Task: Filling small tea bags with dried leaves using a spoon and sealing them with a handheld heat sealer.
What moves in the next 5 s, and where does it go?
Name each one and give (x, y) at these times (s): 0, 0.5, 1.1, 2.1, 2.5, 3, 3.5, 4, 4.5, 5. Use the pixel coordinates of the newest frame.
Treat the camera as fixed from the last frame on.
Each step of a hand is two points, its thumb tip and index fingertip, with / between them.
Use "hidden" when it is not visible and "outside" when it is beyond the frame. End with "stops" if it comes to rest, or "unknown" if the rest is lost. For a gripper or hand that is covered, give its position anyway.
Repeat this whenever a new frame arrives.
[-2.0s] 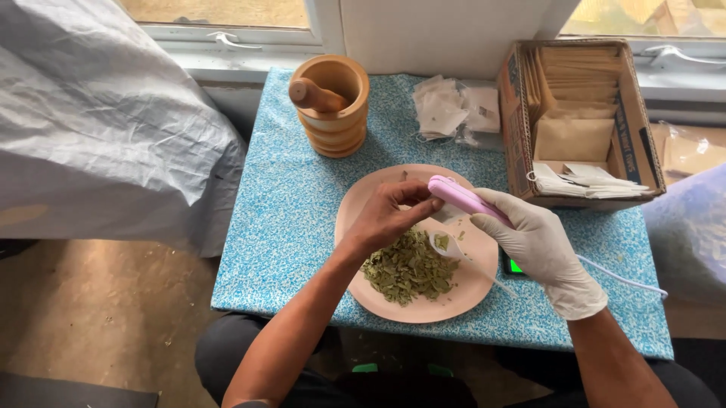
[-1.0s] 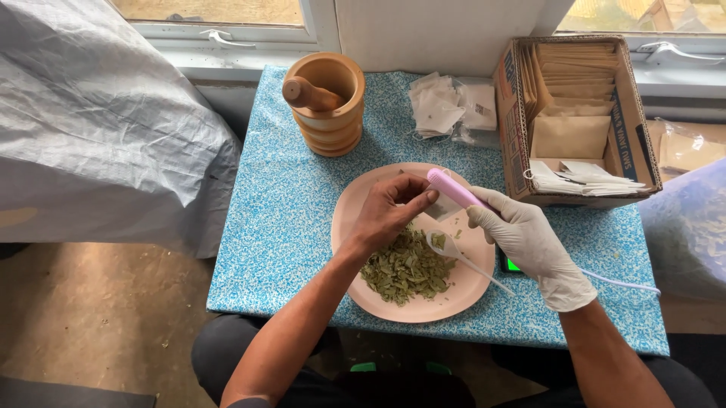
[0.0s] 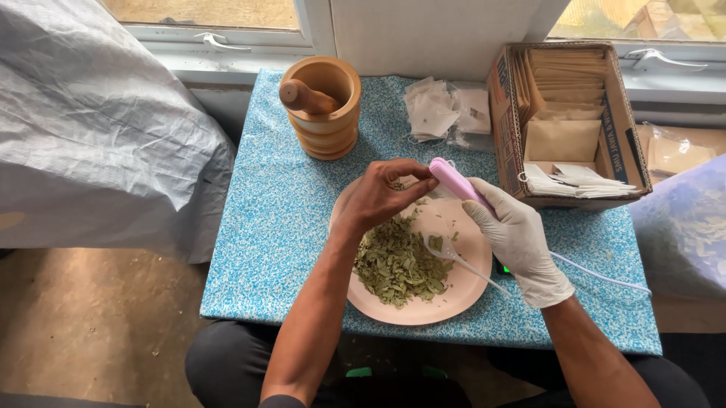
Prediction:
pink handheld heat sealer: (466, 190) (466, 192) (464, 194) (464, 196) (464, 197) (463, 197) (462, 198) (462, 199) (467, 204) (496, 213)
left hand: (438, 185)/(438, 179) (434, 189)/(434, 185) (432, 190)/(433, 187) (432, 192)/(434, 190) (431, 190)/(434, 188) (432, 190)/(435, 190) (432, 193)/(433, 193) (430, 192)/(432, 192) (436, 197)/(437, 196) (429, 190)/(431, 188)
right hand: (463, 199)/(471, 176) (456, 204)/(464, 179) (460, 202)/(463, 184) (467, 207)/(465, 191) (467, 205)/(463, 190) (469, 205)/(464, 192) (470, 204)/(462, 192) (468, 207)/(463, 193) (468, 212)/(465, 196) (486, 221)/(491, 192)

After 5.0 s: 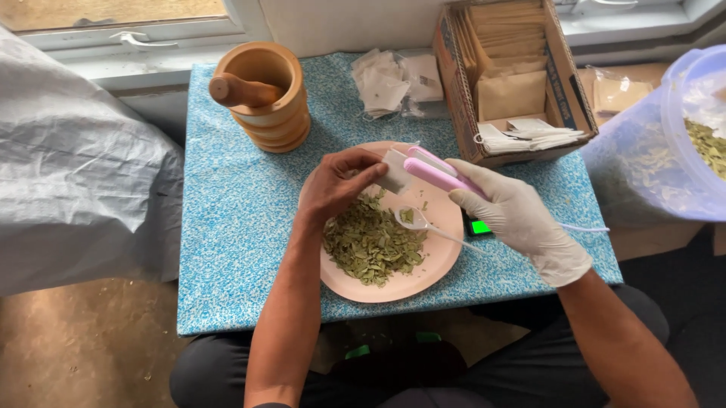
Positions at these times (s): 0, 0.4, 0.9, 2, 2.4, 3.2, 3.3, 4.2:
pink handheld heat sealer: (454, 180) (540, 196) (548, 202) (560, 212) stops
small white tea bag: (396, 171) (387, 158) (384, 160) (375, 157) (384, 160) (537, 94) (536, 102) (524, 137)
left hand: (386, 168)/(388, 165) (372, 158)/(375, 157) (367, 160)/(371, 159) (364, 158)/(367, 155) (372, 163)/(375, 158) (357, 159)/(365, 154) stops
right hand: (446, 189)/(447, 160) (534, 209)/(533, 177) (539, 219)/(554, 187) (387, 159)/(376, 109) (391, 160)/(379, 138) (544, 88)/(541, 82) (545, 95)/(540, 95) (520, 121)/(518, 133)

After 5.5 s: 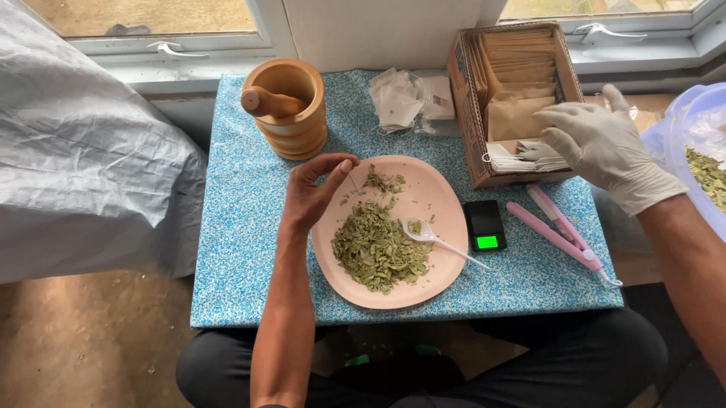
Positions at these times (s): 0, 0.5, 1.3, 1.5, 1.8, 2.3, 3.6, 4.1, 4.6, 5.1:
small white tea bag: hidden hidden hidden (410, 91) (387, 142) (375, 208) (367, 199) (367, 206) (370, 210) (346, 210)
left hand: (351, 164)/(358, 165) (311, 178)/(313, 177) (280, 179)/(277, 171) (277, 178)/(273, 170) (295, 171)/(294, 160) (370, 203)/(373, 199) (355, 190)/(370, 183) (360, 199)/(376, 181) (377, 232)/(380, 186) (349, 225)/(347, 192)
right hand: (547, 130)/(537, 117) (436, 118)/(420, 110) (408, 113)/(407, 111) (412, 98)/(409, 91) (393, 133)/(392, 129) (374, 193)/(382, 193) (387, 201)/(381, 186) (382, 197)/(377, 194) (383, 208)/(377, 210) (439, 219)/(445, 213)

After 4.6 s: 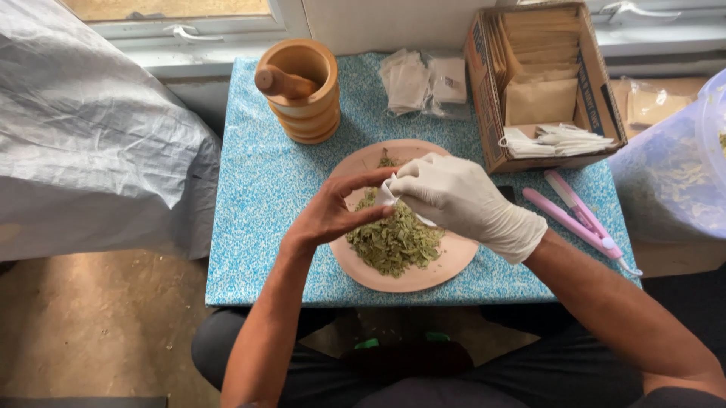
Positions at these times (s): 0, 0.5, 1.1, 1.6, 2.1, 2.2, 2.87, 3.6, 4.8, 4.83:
small white tea bag: (388, 193) (363, 193) (358, 192) (361, 196) (364, 201) (365, 203) (374, 214) stops
white plastic spoon: (428, 220) (428, 220) (442, 214) (467, 199) (440, 209) (433, 206) (445, 192) (449, 212) (390, 205) (388, 205)
left hand: (395, 215)/(398, 168) (366, 207)/(365, 174) (361, 206)/(359, 173) (363, 212)/(361, 181) (368, 216)/(368, 182) (369, 217)/(369, 184) (379, 228)/(382, 193) (375, 229)/(379, 194) (386, 233)/(388, 191) (386, 233)/(388, 191)
right hand: (401, 191)/(394, 193) (457, 204)/(463, 198) (463, 211)/(479, 221) (493, 192)/(501, 201) (463, 196)/(470, 209) (455, 195)/(462, 205) (463, 194)/(464, 189) (467, 213)/(472, 209) (452, 183)/(449, 196) (447, 183)/(445, 197)

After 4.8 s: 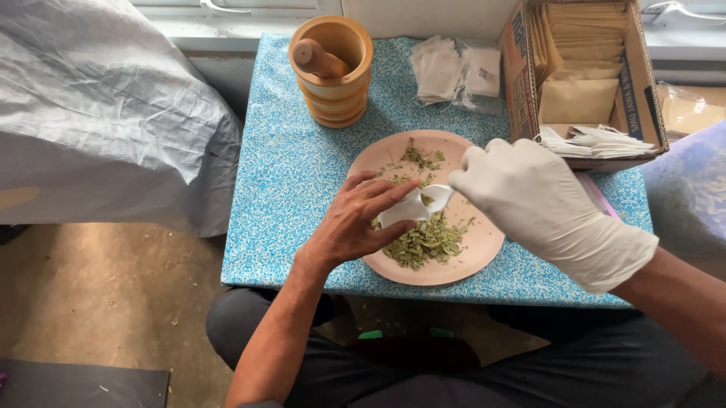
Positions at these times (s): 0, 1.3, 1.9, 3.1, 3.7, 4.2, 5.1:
small white tea bag: (403, 209) (401, 189) (399, 187) (413, 208) (415, 199) (391, 181) (403, 192)
white plastic spoon: (448, 190) (514, 221) (473, 224) (471, 186) (435, 185) (494, 193) (477, 204)
left hand: (412, 224)/(419, 180) (400, 206)/(397, 155) (401, 204)/(399, 149) (415, 226)/(423, 171) (416, 216)/(420, 171) (392, 195)/(389, 148) (403, 208)/(407, 158)
right hand: (481, 177)/(479, 191) (536, 217)/(546, 220) (482, 222)/(487, 221) (482, 181)/(484, 175) (458, 165)/(458, 188) (504, 189)/(516, 195) (485, 205)/(480, 203)

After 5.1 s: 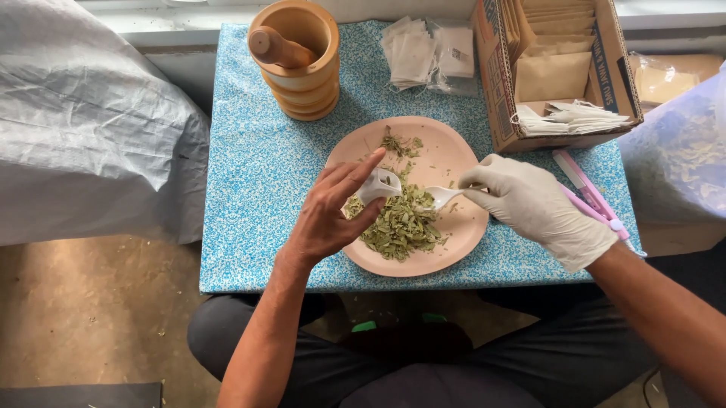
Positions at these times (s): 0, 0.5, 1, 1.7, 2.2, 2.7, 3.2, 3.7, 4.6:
small white tea bag: (380, 186) (390, 199) (390, 206) (401, 216) (386, 180) (377, 172) (374, 172) (381, 195) (368, 194)
white plastic spoon: (458, 192) (470, 175) (443, 180) (418, 190) (452, 150) (452, 174) (451, 186) (463, 163) (466, 193)
left hand: (383, 203)/(381, 151) (390, 215)/(394, 162) (396, 221)/(401, 168) (385, 204)/(392, 161) (365, 185)/(370, 170) (351, 168)/(358, 161) (347, 166)/(360, 158) (366, 182)/(368, 151) (361, 181)/(362, 158)
right hand: (465, 192)/(461, 191) (482, 178)/(475, 169) (453, 175)/(454, 170) (463, 160)/(459, 186) (467, 144)/(471, 140) (469, 173)/(462, 172) (469, 187)/(453, 182) (479, 168)/(467, 156) (484, 197)/(476, 192)

